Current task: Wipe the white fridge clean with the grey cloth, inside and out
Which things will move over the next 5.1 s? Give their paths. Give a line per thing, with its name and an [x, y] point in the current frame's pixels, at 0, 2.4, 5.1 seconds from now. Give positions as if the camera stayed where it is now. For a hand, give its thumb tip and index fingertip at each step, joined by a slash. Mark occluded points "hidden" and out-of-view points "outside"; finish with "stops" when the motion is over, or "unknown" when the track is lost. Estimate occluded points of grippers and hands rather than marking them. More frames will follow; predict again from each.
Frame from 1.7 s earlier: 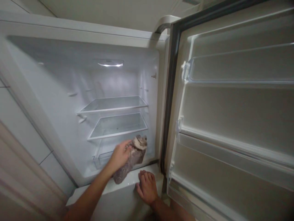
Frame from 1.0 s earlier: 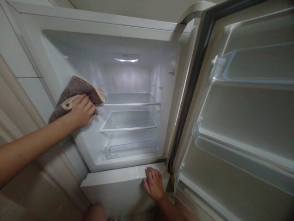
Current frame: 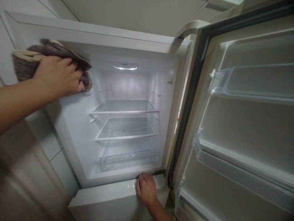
grey cloth: [54, 60] [148, 104] hidden
left hand: [86, 79]/[81, 75] [152, 106]/[150, 105] unknown
right hand: [140, 180]/[139, 181] [138, 184]/[139, 185] [136, 187]/[139, 188]

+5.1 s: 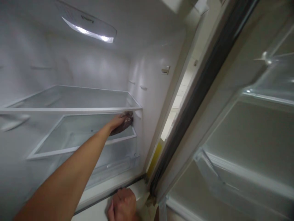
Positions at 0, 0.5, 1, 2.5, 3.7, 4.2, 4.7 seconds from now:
grey cloth: hidden hidden outside [113, 120] [108, 128] [103, 128] [102, 128]

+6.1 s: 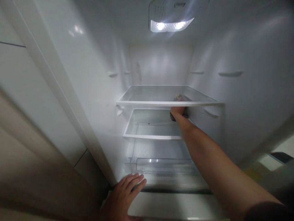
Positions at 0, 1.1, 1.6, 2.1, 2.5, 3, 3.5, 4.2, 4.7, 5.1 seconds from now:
grey cloth: [180, 109] [179, 110] [146, 103] [162, 105] [175, 107] [162, 113] [169, 117] [152, 114] [152, 127] [155, 128]
left hand: outside/[146, 181] outside/[146, 181] [138, 192]/[145, 183] [142, 220]/[146, 182] [137, 191]/[146, 182] outside/[146, 182] [141, 217]/[145, 182] outside/[146, 182] [139, 210]/[146, 184] [138, 208]/[145, 184]
right hand: [172, 101]/[175, 99] [172, 102]/[174, 99] [139, 102]/[138, 95] unknown

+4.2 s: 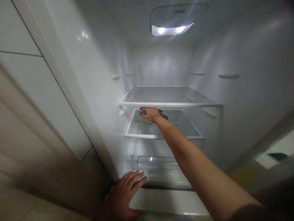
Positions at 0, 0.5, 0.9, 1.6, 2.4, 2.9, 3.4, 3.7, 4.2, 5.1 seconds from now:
grey cloth: [153, 114] [153, 127] [156, 128] [158, 126] [158, 126] [157, 126] [157, 126] [157, 126] [166, 121] [156, 111]
left hand: [142, 215]/[147, 178] [140, 204]/[146, 180] [139, 202]/[146, 180] [138, 202]/[146, 181] [139, 202]/[145, 180] [138, 201]/[145, 181] [138, 201]/[145, 181] [138, 201]/[145, 181] [140, 204]/[146, 181] [142, 213]/[146, 180]
right hand: [142, 114]/[141, 111] [142, 130]/[139, 122] [148, 145]/[144, 124] [145, 140]/[145, 122] [144, 132]/[145, 121] [145, 131]/[146, 121] [145, 131]/[146, 121] [145, 131]/[146, 120] [154, 119]/[155, 112] [146, 107]/[148, 105]

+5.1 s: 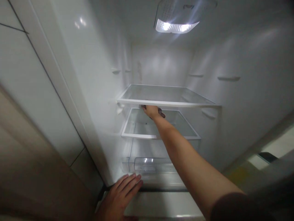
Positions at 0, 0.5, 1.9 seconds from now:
grey cloth: [154, 111] [176, 118] [143, 111]
left hand: [138, 220]/[143, 184] [138, 213]/[143, 184] [138, 213]/[143, 183]
right hand: [143, 107]/[145, 105] [169, 108]/[171, 109] [133, 108]/[134, 105]

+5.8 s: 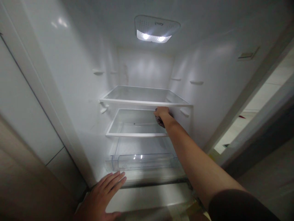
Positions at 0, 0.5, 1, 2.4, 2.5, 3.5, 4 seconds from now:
grey cloth: hidden [163, 119] [163, 118] [116, 125] [118, 124] [129, 121] [159, 111]

